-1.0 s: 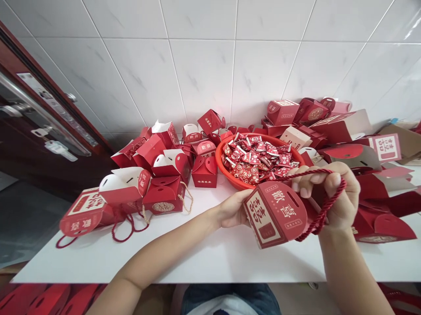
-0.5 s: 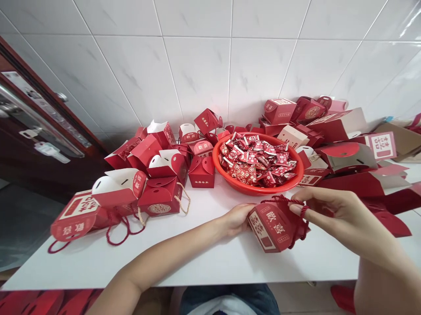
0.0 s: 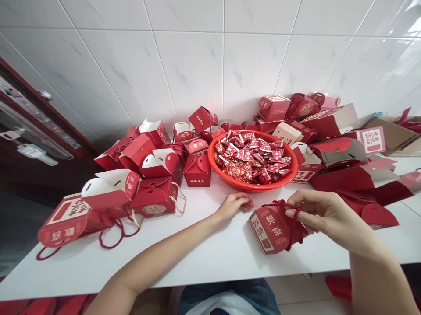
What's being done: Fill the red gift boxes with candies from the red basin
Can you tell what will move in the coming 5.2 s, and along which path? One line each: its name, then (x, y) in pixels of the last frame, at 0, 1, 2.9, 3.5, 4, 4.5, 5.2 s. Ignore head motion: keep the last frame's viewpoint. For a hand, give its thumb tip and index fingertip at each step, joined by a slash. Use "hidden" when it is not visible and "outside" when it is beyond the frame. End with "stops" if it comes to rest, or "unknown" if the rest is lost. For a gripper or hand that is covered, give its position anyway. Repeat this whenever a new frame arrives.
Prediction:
red gift box with large characters and a red cord handle: (274, 227) (281, 224) outside outside (414, 175) stops
red gift box with a gold emblem and white interior: (370, 212) (370, 212) (370, 212) (370, 212) (370, 212) (370, 212) (266, 215)
left hand: (254, 199)/(252, 202) (267, 235)/(269, 201) (266, 228)/(266, 210) (265, 229)/(265, 212) (265, 230)/(266, 213) (265, 231)/(266, 214) (251, 199)/(255, 182)
right hand: (282, 211)/(288, 215) (283, 228)/(280, 199) outside unknown

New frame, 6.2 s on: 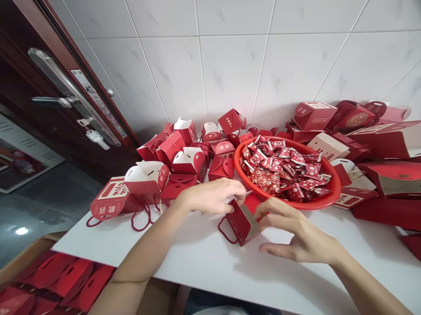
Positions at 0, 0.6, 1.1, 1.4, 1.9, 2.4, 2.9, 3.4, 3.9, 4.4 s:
red gift box with a gold emblem and white interior: (242, 219) (255, 227) (251, 222) (253, 223) (247, 219) (242, 218) (240, 218) (243, 218) (243, 218) (246, 219)
right hand: (260, 244)/(259, 237) (263, 243)/(259, 251) (266, 233)/(263, 223) (265, 235)/(264, 216) (263, 231)/(268, 222) (256, 232)/(261, 220) (258, 230)/(261, 218) (267, 226)/(264, 220) (265, 225)/(266, 222) (276, 217)/(271, 219)

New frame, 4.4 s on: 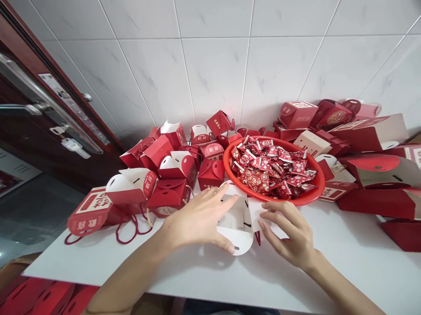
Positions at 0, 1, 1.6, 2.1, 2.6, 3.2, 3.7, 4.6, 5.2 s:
bunch of red wrapped candies: hidden hidden hidden (277, 166) (265, 159) (260, 156) (263, 165) (257, 162) (253, 156)
left hand: (238, 254)/(240, 201) (243, 194)/(241, 175) (242, 172)/(244, 165) (244, 168)/(246, 165) (264, 166)/(258, 156) (261, 160)/(255, 153) (262, 170)/(257, 154) (259, 155)/(249, 169) (257, 156)/(256, 156)
right hand: (264, 217)/(260, 220) (273, 164)/(273, 162) (276, 178)/(266, 167) (279, 177)/(270, 166) (265, 165)/(269, 155) (266, 157)/(265, 171) (269, 176)/(271, 184) (265, 164)/(282, 175) (272, 155)/(274, 166)

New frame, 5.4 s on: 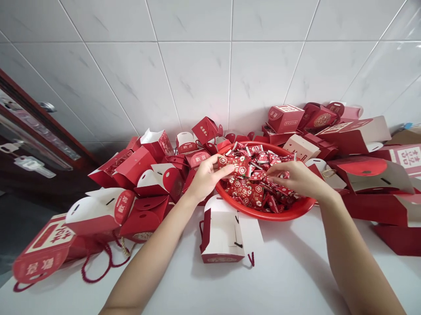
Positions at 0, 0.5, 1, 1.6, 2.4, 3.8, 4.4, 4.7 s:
bunch of red wrapped candies: (233, 165) (237, 171) (238, 172) (238, 172) (238, 172) (244, 171) stops
left hand: (239, 166)/(234, 165) (242, 172)/(238, 167) (243, 173)/(239, 168) (241, 175)/(239, 167) (243, 177)/(241, 169) (248, 174)/(249, 178) (248, 176)/(249, 173) (248, 178)/(246, 179)
right hand: (267, 179)/(266, 181) (269, 183)/(266, 187) (267, 181)/(264, 185) (263, 175)/(261, 178) (261, 170)/(257, 168) (245, 182)/(249, 174) (250, 171)/(255, 177) (250, 172)/(253, 176)

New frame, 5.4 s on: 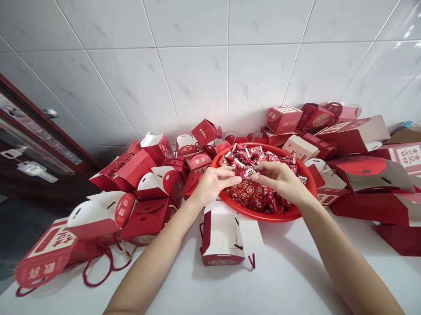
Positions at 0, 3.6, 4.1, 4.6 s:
bunch of red wrapped candies: (245, 174) (245, 188) (246, 184) (248, 172)
right hand: (249, 176)/(251, 178) (247, 187)/(257, 188) (246, 188)/(256, 188) (252, 176)/(259, 177)

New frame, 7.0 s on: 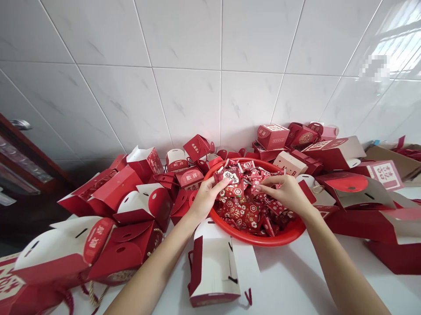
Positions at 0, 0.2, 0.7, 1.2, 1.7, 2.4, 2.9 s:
left hand: (232, 179)/(233, 180) (233, 179)/(235, 182) (238, 184)/(237, 191) (239, 188)/(236, 200) (228, 176)/(231, 185) (231, 178)/(233, 187) (232, 178)/(233, 187)
right hand: (255, 187)/(257, 191) (260, 181)/(265, 181) (256, 181)/(255, 174) (249, 187)/(243, 183) (269, 175)/(263, 171) (267, 193)/(261, 184) (260, 195)/(256, 183)

